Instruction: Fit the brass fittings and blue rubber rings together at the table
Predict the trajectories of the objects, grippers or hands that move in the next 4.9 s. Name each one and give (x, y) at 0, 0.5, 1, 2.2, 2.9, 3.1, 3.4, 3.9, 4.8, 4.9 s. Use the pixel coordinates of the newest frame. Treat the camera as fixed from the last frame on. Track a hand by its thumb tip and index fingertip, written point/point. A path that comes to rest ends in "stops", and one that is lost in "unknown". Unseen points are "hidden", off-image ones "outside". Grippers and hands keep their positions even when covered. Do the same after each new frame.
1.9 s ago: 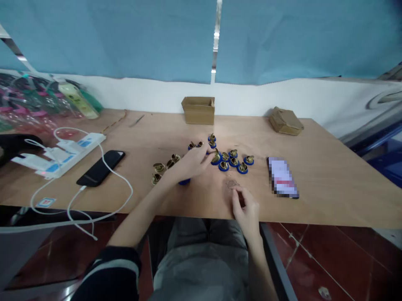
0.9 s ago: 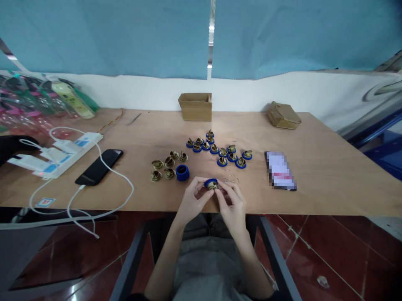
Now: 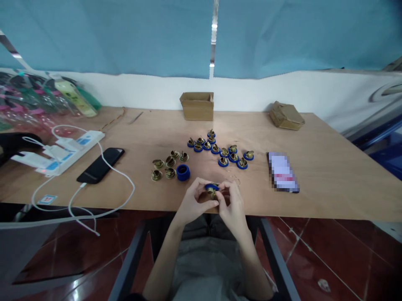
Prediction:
brass fitting: (212, 191) (212, 189) (215, 186) (217, 187) (217, 186) (216, 184) (215, 183) (215, 187) (212, 186) (212, 185)
blue rubber ring: (212, 186) (213, 184) (212, 189) (179, 166) stops
left hand: (219, 203)/(211, 188) (220, 197)/(213, 183) (214, 190)/(213, 180) (176, 164)/(177, 162) (206, 179)/(210, 177) (207, 179)/(214, 176) (212, 182)/(218, 179) (214, 182)/(217, 180) (213, 186)/(210, 182) (214, 187)/(211, 184)
right hand: (220, 191)/(219, 190) (219, 192)/(218, 193) (223, 189)/(222, 185) (221, 188)/(225, 196) (221, 188)/(224, 193) (220, 189)/(222, 192) (214, 192)/(215, 191) (211, 195)/(213, 198) stops

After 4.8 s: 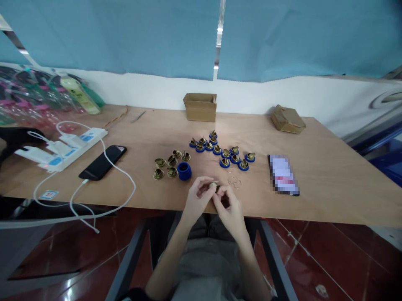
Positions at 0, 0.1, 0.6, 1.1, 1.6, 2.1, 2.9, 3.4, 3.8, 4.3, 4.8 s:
brass fitting: (214, 186) (214, 186) (215, 187) (212, 186) (208, 187) (206, 189) (161, 179) stops
brass fitting: (225, 162) (225, 162) (225, 162) (225, 162) (225, 162) (225, 162) (225, 162) (226, 164) (211, 173) (213, 180) (214, 180)
blue rubber ring: (225, 165) (225, 165) (225, 165) (225, 165) (225, 165) (225, 165) (225, 165) (224, 167) (211, 168) (212, 175) (214, 176)
left hand: (215, 187)/(212, 182) (215, 187)/(213, 184) (218, 188)/(214, 187) (215, 188)/(213, 185) (211, 190)/(210, 188) (209, 192)/(209, 185) (166, 181)/(151, 175) (206, 186)/(206, 184) (206, 169)/(208, 167) (209, 178)/(210, 174) (213, 180)/(213, 174)
right hand: (214, 193)/(217, 198) (215, 193)/(214, 198) (216, 194)/(221, 206) (225, 189)/(222, 194) (232, 186)/(228, 181) (232, 187)/(227, 186) (229, 182)/(227, 180) (231, 162)/(229, 163) (215, 180)/(209, 177) (215, 182)/(215, 173) (218, 182)/(218, 176)

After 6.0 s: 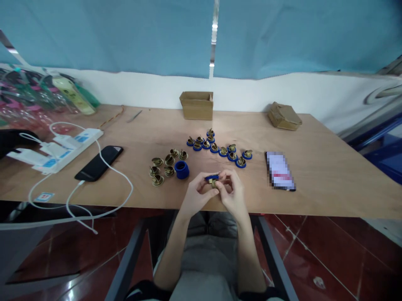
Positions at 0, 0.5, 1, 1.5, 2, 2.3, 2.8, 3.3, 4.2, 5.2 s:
brass fitting: (212, 182) (213, 182) (206, 172) (212, 175) (218, 179) (220, 178) (220, 178) (219, 179) (214, 183) (208, 183)
blue rubber ring: (212, 177) (213, 178) (205, 175) (210, 180) (214, 185) (214, 186) (199, 177) (182, 163) stops
left hand: (220, 190)/(217, 175) (219, 186)/(217, 177) (210, 177)/(209, 171) (211, 179)/(208, 178) (213, 180)/(210, 181) (214, 178)/(210, 183) (196, 172)/(195, 170) (179, 158)/(179, 159) (212, 180)/(215, 176) (207, 178)/(212, 178)
right hand: (218, 181)/(219, 178) (219, 181)/(219, 182) (211, 187)/(213, 189) (218, 178)/(217, 179) (219, 178)/(223, 186) (221, 176)/(225, 185) (222, 175)/(227, 184) (221, 175)/(226, 185) (212, 189)/(216, 192) (213, 185)/(215, 197)

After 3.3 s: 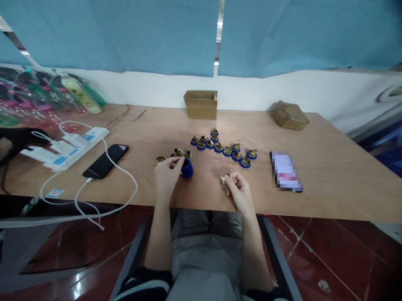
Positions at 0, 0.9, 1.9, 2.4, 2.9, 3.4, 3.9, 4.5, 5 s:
brass fitting: (224, 179) (219, 183) (213, 183) (216, 185) (178, 189) (168, 180) stops
brass fitting: (245, 161) (245, 161) (245, 161) (245, 161) (245, 161) (245, 161) (244, 162) (225, 190) (221, 195)
blue rubber ring: (245, 164) (245, 164) (245, 164) (245, 164) (245, 164) (245, 164) (242, 165) (225, 186) (220, 190)
left hand: (184, 157)/(183, 158) (216, 179)/(220, 176) (211, 178)/(216, 178) (218, 180)/(217, 177) (187, 185)/(183, 181) (171, 184)/(174, 179) (200, 186)/(202, 182) (226, 194)/(227, 185) (220, 200)/(222, 187)
right hand: (225, 175)/(230, 184) (217, 189)/(220, 191) (218, 184)/(220, 197) (234, 178)/(231, 177) (232, 178)/(231, 176) (248, 167)/(250, 167) (247, 162)/(244, 165) (229, 189)/(232, 185) (226, 194)/(226, 186)

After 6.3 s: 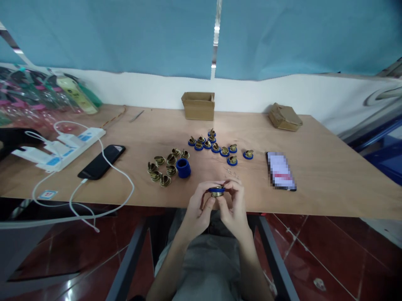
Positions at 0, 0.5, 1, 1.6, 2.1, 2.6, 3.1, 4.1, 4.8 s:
brass fitting: (217, 193) (217, 186) (216, 185) (221, 187) (217, 182) (228, 179) (225, 181) (224, 183) (215, 188)
blue rubber ring: (217, 190) (217, 189) (216, 187) (221, 191) (217, 191) (208, 185) (174, 178) (182, 161) (182, 161)
left hand: (215, 197)/(220, 186) (210, 192)/(214, 185) (211, 192)/(208, 186) (216, 196)/(214, 189) (210, 191)/(211, 187) (203, 186)/(202, 182) (170, 176)/(170, 173) (177, 162)/(176, 157) (211, 187)/(215, 179)
right hand: (220, 194)/(224, 188) (221, 192)/(219, 187) (221, 191)/(222, 184) (224, 192)/(226, 189) (220, 193)/(223, 191) (233, 181)/(230, 175) (229, 182)/(225, 177) (228, 184)/(227, 180) (222, 192)/(221, 186)

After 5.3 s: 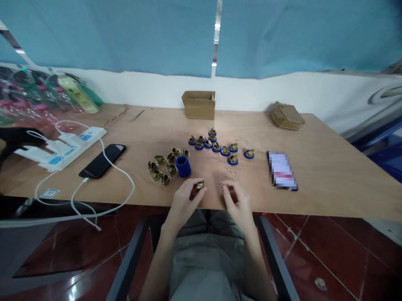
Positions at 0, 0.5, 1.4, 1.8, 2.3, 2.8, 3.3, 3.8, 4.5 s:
brass fitting: (199, 186) (171, 178) stops
brass fitting: (232, 159) (232, 159) (223, 189) (220, 195) (218, 199) (218, 192) (218, 186) stops
blue rubber ring: (232, 162) (232, 162) (222, 185) (219, 191) (217, 195) (220, 193) (219, 190) stops
left hand: (204, 189)/(204, 181) (173, 185)/(173, 175) (223, 194)/(224, 185) (221, 200)/(222, 189) (217, 203)/(220, 193) (214, 197)/(217, 189) (211, 192)/(212, 188) stops
right hand: (224, 188)/(220, 186) (242, 167)/(236, 157) (227, 192)/(230, 183) (225, 196)/(226, 190) (224, 198)/(224, 194) (222, 195)/(222, 192) (221, 194)/(224, 186) (222, 193)/(223, 189) (222, 194)/(223, 190)

